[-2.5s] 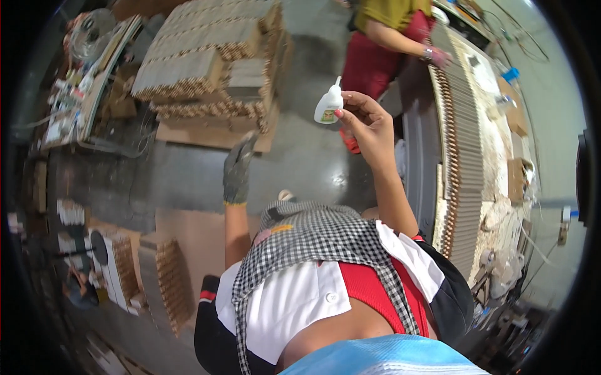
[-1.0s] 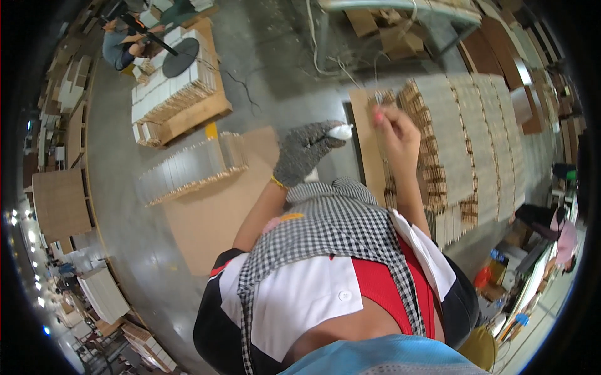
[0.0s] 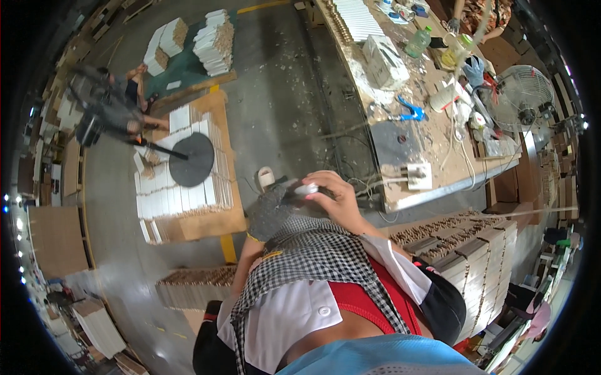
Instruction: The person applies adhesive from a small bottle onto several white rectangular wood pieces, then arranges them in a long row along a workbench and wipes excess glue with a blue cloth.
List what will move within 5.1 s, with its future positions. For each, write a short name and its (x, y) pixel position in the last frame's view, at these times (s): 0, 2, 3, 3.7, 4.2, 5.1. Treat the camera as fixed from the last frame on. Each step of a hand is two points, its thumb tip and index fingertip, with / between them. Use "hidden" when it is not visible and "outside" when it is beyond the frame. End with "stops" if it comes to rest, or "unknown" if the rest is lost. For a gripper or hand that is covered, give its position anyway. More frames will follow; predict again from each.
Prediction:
small white glue bottle: (306, 189) (288, 7) (302, 23) (317, 28) (319, 27) (311, 18)
left hand: (294, 203)/(294, 184) outside outside stops
right hand: (310, 198)/(308, 183) (285, 7)/(293, 6) (301, 20)/(304, 24) (319, 26)/(329, 29) (320, 24)/(331, 30) (315, 16)/(320, 18)

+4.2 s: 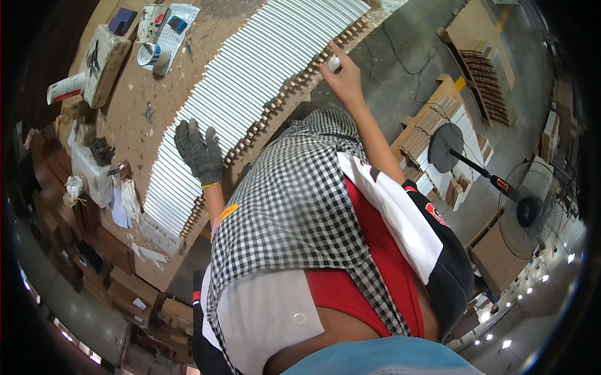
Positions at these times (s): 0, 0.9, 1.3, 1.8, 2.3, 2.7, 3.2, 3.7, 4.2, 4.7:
small white glue bottle: (333, 64) (331, 80) (293, 130) (267, 139) (239, 152) (179, 192) (152, 228) (156, 222) stops
short white wood piece: (151, 254) (151, 254) (151, 254) (151, 254) (147, 257) (150, 246) (148, 239) (147, 247) (149, 250) (151, 249)
left hand: (210, 128)/(193, 121) (211, 129)/(193, 121) (148, 208)/(141, 205) (160, 257)/(162, 261) (159, 257)/(163, 257) (168, 257)/(154, 260) (162, 248)/(148, 245) (149, 240)/(138, 230) (149, 235)/(144, 229) (144, 230)/(141, 227)
right hand: (321, 66)/(332, 42) (314, 80)/(315, 68) (280, 128)/(283, 119) (254, 142)/(255, 131) (225, 155)/(222, 143) (184, 205)/(177, 192) (157, 233)/(142, 224) (162, 229)/(150, 221) (162, 231)/(155, 219) (161, 230)/(154, 224)

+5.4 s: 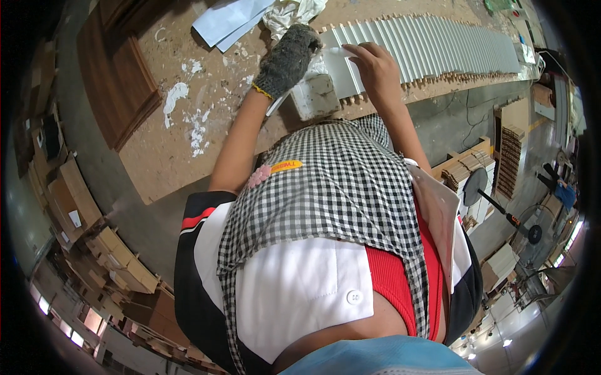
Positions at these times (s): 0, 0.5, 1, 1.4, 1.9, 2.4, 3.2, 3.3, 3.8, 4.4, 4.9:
small white glue bottle: (346, 53) (344, 50) (342, 48) (340, 48) (339, 50) (340, 50) (340, 53) (341, 53) (342, 52) (349, 50) (348, 40)
short white wood piece: (289, 85) (290, 87) (290, 87) (289, 87) (290, 87) (291, 87) (291, 88) (291, 88) (291, 88) (298, 80) (305, 68)
left hand: (316, 50)/(318, 43) (312, 48)/(318, 43) (310, 48)/(316, 43) (309, 48)/(315, 44) (312, 48)/(316, 43) (311, 50)/(317, 43) (314, 51)/(318, 45) (315, 51)/(318, 45) (315, 48)/(318, 44) (322, 62)/(314, 38) (317, 72)/(302, 36)
right hand: (353, 59)/(348, 48) (358, 57)/(343, 44) (353, 57)/(339, 44) (352, 56)/(337, 42) (349, 59)/(335, 46) (352, 59)/(336, 46) (351, 61)/(333, 48) (353, 61)/(334, 48) (353, 60)/(336, 47) (360, 56)/(348, 44) (345, 49)/(346, 34)

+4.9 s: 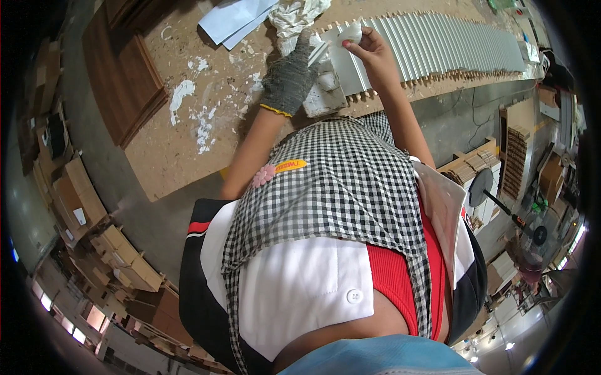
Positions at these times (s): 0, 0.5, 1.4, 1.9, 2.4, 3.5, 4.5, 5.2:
small white glue bottle: (350, 36) (338, 40) (326, 44) (329, 45) (325, 44) (327, 48) (369, 28) (324, 34)
left hand: (320, 68)/(305, 32) (320, 70)/(307, 37) (320, 69)/(308, 37) (316, 70)/(305, 54) (315, 68)/(304, 56) (315, 68)/(304, 55) (318, 67)/(305, 52) (314, 63)/(302, 47)
right hand: (347, 44)/(347, 30) (334, 48)/(335, 35) (330, 51)/(333, 37) (328, 53)/(331, 37) (326, 54)/(329, 40) (327, 54)/(330, 40) (363, 36)/(367, 22) (322, 43)/(325, 27)

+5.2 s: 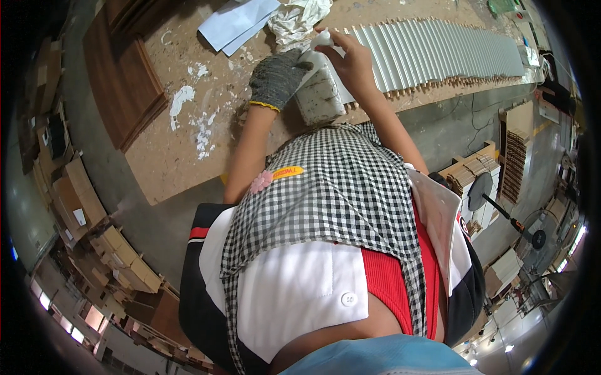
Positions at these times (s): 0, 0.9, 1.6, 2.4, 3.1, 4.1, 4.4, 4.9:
small white glue bottle: (322, 40) (318, 46) (373, 42) (422, 133) (444, 105) (454, 77) (473, 85) (381, 74)
short white wood piece: (302, 77) (296, 80) (293, 83) (338, 13) hidden (332, 21) stops
long white wood piece: hidden hidden hidden hidden hidden (444, 44) (452, 37) (332, 69)
left hand: (312, 69)/(300, 53) (318, 66)/(307, 58) (301, 77)/(285, 61) (336, 15)/(336, 7) (386, 16)/(384, 1) (429, 25)/(421, 10) (429, 22)/(419, 4) (305, 81)/(301, 69)
right hand: (319, 49)/(322, 33) (320, 52)/(321, 37) (365, 50)/(368, 35) (414, 132)/(423, 122) (440, 106)/(443, 98) (449, 77)/(460, 69) (464, 83)/(473, 72) (381, 81)/(378, 61)

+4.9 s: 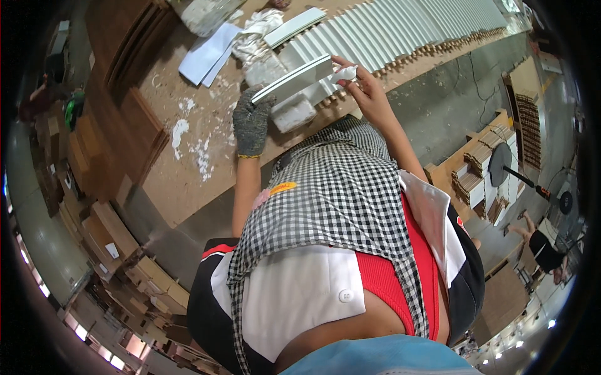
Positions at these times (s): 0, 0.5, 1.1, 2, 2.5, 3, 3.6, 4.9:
small white glue bottle: (345, 74) (316, 82) (326, 69) (302, 63) (298, 62) (293, 64) (288, 67) (279, 70)
long white wood piece: (293, 82) (277, 92) (278, 85) (270, 86) stops
left hand: (271, 99)/(265, 88) (279, 100)/(270, 83) (291, 85)/(299, 61) (274, 73)/(278, 59) (272, 70)/(280, 56) (273, 76)/(281, 61) (276, 82)/(281, 64) (272, 77)/(278, 61)
right hand: (347, 81)/(337, 61) (315, 90)/(305, 74) (326, 76)/(324, 65) (311, 64)/(306, 56) (308, 62)/(302, 54) (308, 62)/(296, 56) (302, 72)/(292, 62) (285, 82)/(280, 71)

